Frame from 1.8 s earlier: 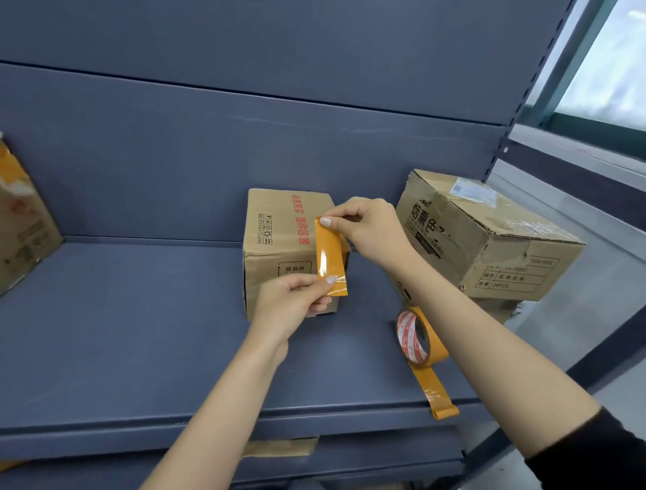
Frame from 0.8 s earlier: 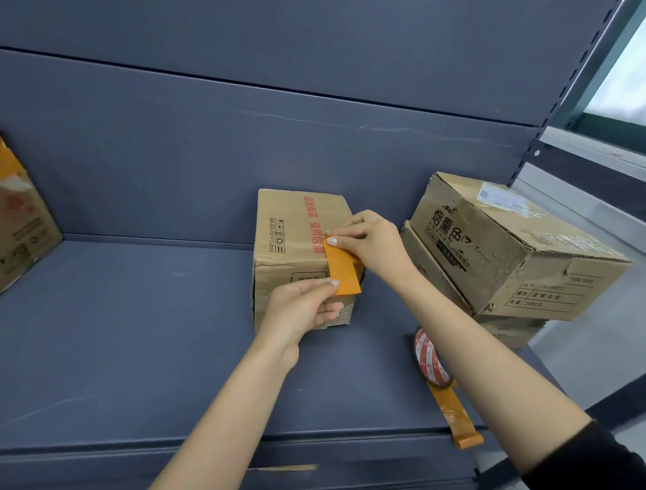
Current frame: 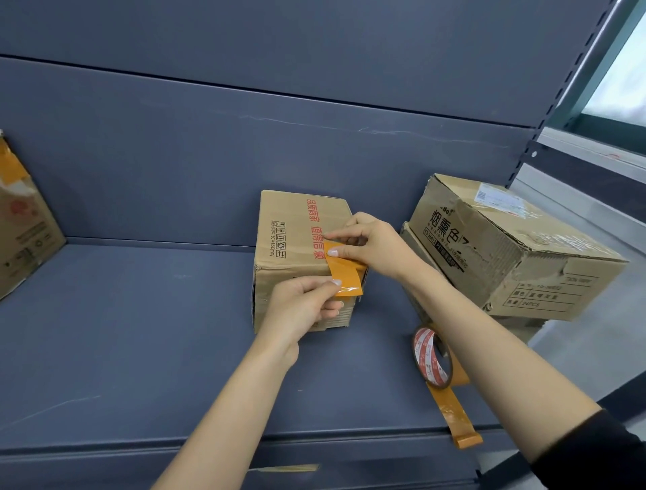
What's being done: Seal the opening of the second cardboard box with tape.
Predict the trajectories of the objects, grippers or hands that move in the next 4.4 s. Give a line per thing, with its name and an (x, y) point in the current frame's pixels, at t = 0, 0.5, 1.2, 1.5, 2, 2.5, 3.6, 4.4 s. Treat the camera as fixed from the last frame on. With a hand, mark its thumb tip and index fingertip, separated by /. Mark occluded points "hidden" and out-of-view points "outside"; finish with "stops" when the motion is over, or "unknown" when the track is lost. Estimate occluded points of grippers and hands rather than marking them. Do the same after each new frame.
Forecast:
left hand: (338, 277)/(341, 276) (335, 279)/(340, 280) (326, 281)/(330, 282) (317, 306)/(319, 311) (332, 265)/(327, 256) (324, 300)/(323, 257) (329, 261)/(326, 261) (332, 261)/(326, 263)
right hand: (329, 250)/(324, 231) (328, 254)/(322, 242) (337, 268)/(333, 253) (335, 274)/(332, 252) (335, 270)/(332, 249) (329, 290)/(332, 248) (337, 260)/(335, 259) (351, 265)/(347, 252)

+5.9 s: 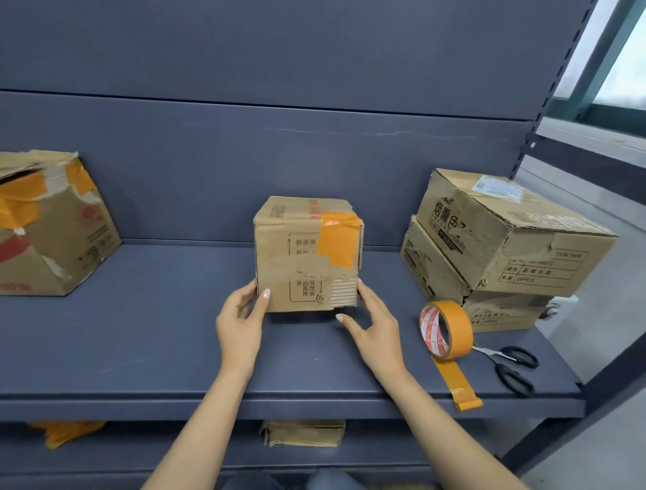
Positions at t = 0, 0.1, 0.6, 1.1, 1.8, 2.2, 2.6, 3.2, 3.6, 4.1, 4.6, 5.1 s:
small cardboard box with red print: (308, 256) (313, 252) (310, 266) (310, 252) (309, 236) stops
orange tape roll: (445, 329) (445, 329) (445, 329) (445, 329) (445, 329) (445, 329) (451, 330) (452, 332) (449, 329) (447, 327) (437, 317) (448, 308)
strip of orange tape: (340, 237) (346, 230) (340, 207) (337, 195) (334, 186) stops
left hand: (267, 293)/(260, 279) (264, 280)/(256, 267) (272, 260)/(253, 233) (274, 245)/(262, 229) (276, 242)/(255, 221) (398, 329)/(397, 311) (460, 354)/(449, 335) (469, 353)/(453, 364) (466, 345)/(453, 354) (452, 331)/(457, 332) (454, 315)/(451, 323) (456, 333)/(454, 331)
right hand: (339, 316)/(354, 279) (342, 311)/(359, 273) (349, 264)/(372, 229) (338, 255)/(355, 230) (340, 251)/(348, 226) (452, 356)/(442, 350) (497, 397)/(489, 434) (465, 399)/(461, 420) (471, 414)/(463, 425) (493, 402)/(491, 421) (515, 476)/outside outside

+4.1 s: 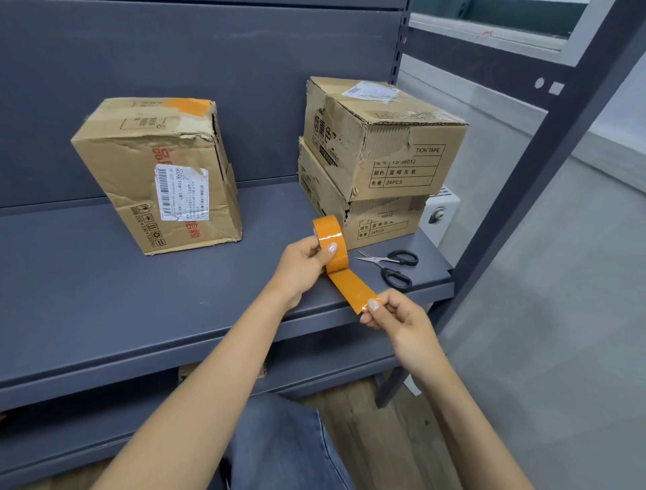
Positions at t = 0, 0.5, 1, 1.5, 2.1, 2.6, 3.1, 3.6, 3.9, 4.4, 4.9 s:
orange tape roll: (329, 243) (319, 236) (331, 225) (328, 242) stops
black-handled scissors: (391, 266) (391, 266) (391, 266) (391, 266) (391, 266) (391, 266) (391, 266) (397, 269) (407, 288) (399, 331) (394, 334)
left hand: (334, 246)/(339, 247) (333, 230)/(335, 239) (340, 248)/(339, 246) (339, 268)/(311, 245) (376, 377)/(374, 389) (386, 384)/(383, 390) (378, 385)/(377, 393) (380, 384)/(377, 393) (373, 391)/(372, 396) stops
right hand: (366, 301)/(365, 318) (377, 358)/(375, 377) (402, 381)/(401, 400) (392, 389)/(392, 413) (386, 395)/(379, 409) (388, 397)/(389, 413) (415, 286)/(414, 267) (393, 277)/(406, 260) (405, 299)/(414, 283) (393, 338)/(406, 348) (385, 343)/(407, 349)

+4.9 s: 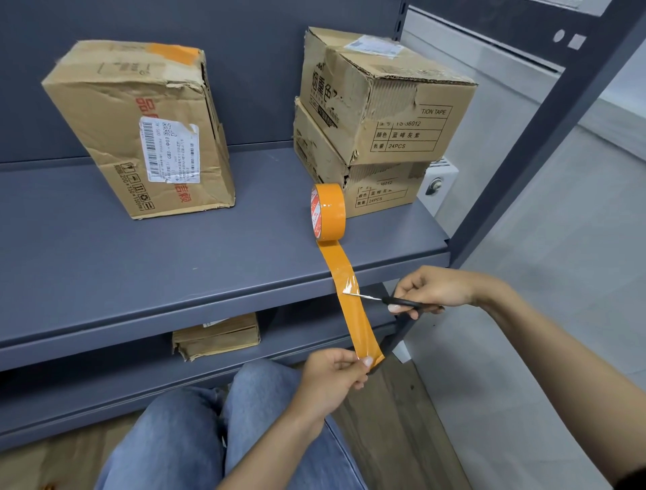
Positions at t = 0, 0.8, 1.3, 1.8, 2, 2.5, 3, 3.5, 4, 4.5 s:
black-handled scissors: (392, 300) (412, 264) (391, 235) (379, 230) stops
strip of orange tape: hidden (362, 366) (341, 304) (314, 265) (298, 257) (260, 220) (200, 86) (191, 89) (192, 90) (195, 93)
left hand: (371, 357)/(370, 363) (359, 367)/(355, 367) (345, 314)/(336, 311) (317, 287)/(314, 290) (305, 288)/(296, 291) (265, 246)/(259, 260) (203, 105)/(198, 124) (184, 89)/(188, 110) (188, 93)/(189, 111) (191, 92)/(193, 106)
right hand: (383, 308)/(403, 315) (401, 276)/(404, 272) (392, 243)/(398, 222) (300, 218)/(304, 267) (279, 218)/(289, 238) (241, 175)/(236, 178) (179, 36)/(176, 35) (172, 55)/(177, 57) (178, 63)/(180, 63) (180, 70)/(179, 67)

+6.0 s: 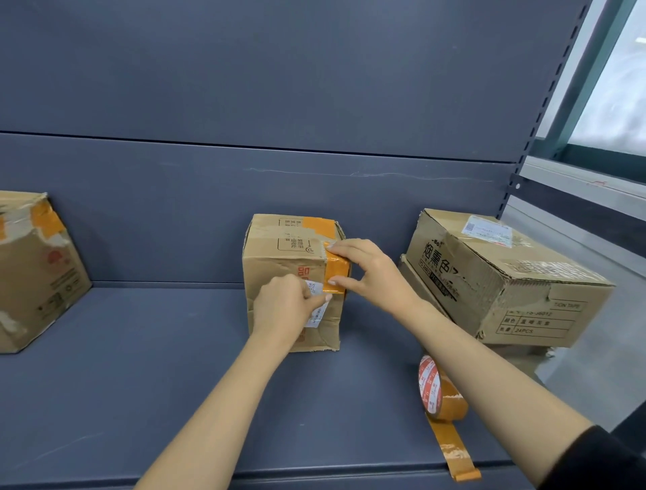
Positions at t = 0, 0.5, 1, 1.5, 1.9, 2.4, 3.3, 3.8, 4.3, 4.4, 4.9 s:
left hand: (330, 288)/(307, 302) (332, 263)/(334, 240) (331, 274)/(326, 247) (332, 276)/(329, 246) (329, 258)/(331, 257) (330, 260)/(329, 257) (347, 258)/(351, 228) (468, 384)/(446, 360) (461, 410)/(446, 408) (462, 412)/(448, 411) (459, 405)/(443, 412)
right hand: (330, 281)/(330, 246) (335, 267)/(330, 245) (334, 270)/(333, 244) (328, 283)/(332, 246) (338, 260)/(334, 256) (340, 261)/(337, 257) (411, 331)/(402, 306) (494, 438)/(497, 457) (467, 446)/outside (463, 446)/outside (466, 474)/outside

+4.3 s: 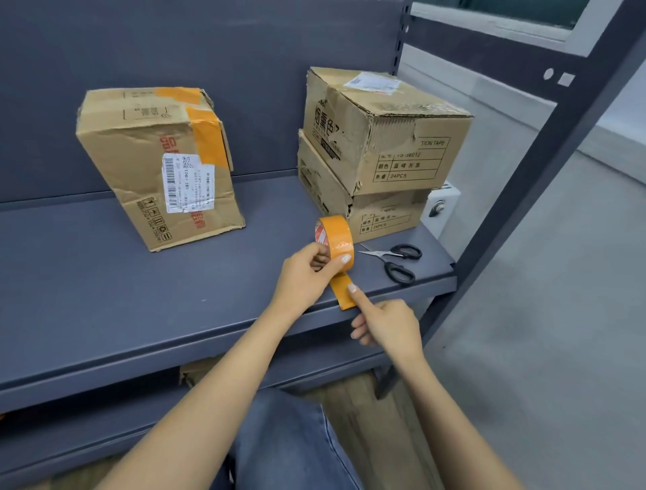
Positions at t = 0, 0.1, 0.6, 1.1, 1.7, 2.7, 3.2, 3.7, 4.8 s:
left hand: (346, 256)/(337, 259) (347, 257)/(339, 261) (345, 252)/(335, 263) (340, 233)/(338, 238) (346, 258)/(344, 259) (340, 270)/(316, 250) (387, 393)/(387, 392) (381, 393)/(380, 399) (394, 393)/(390, 398)
right hand: (351, 283)/(354, 327) (349, 284)/(351, 322) (353, 304)/(346, 322) (359, 313)/(347, 325) (396, 352)/(386, 369) (396, 399)/(387, 419) (394, 405)/(382, 411) (400, 416)/(378, 403) (401, 271)/(411, 252)

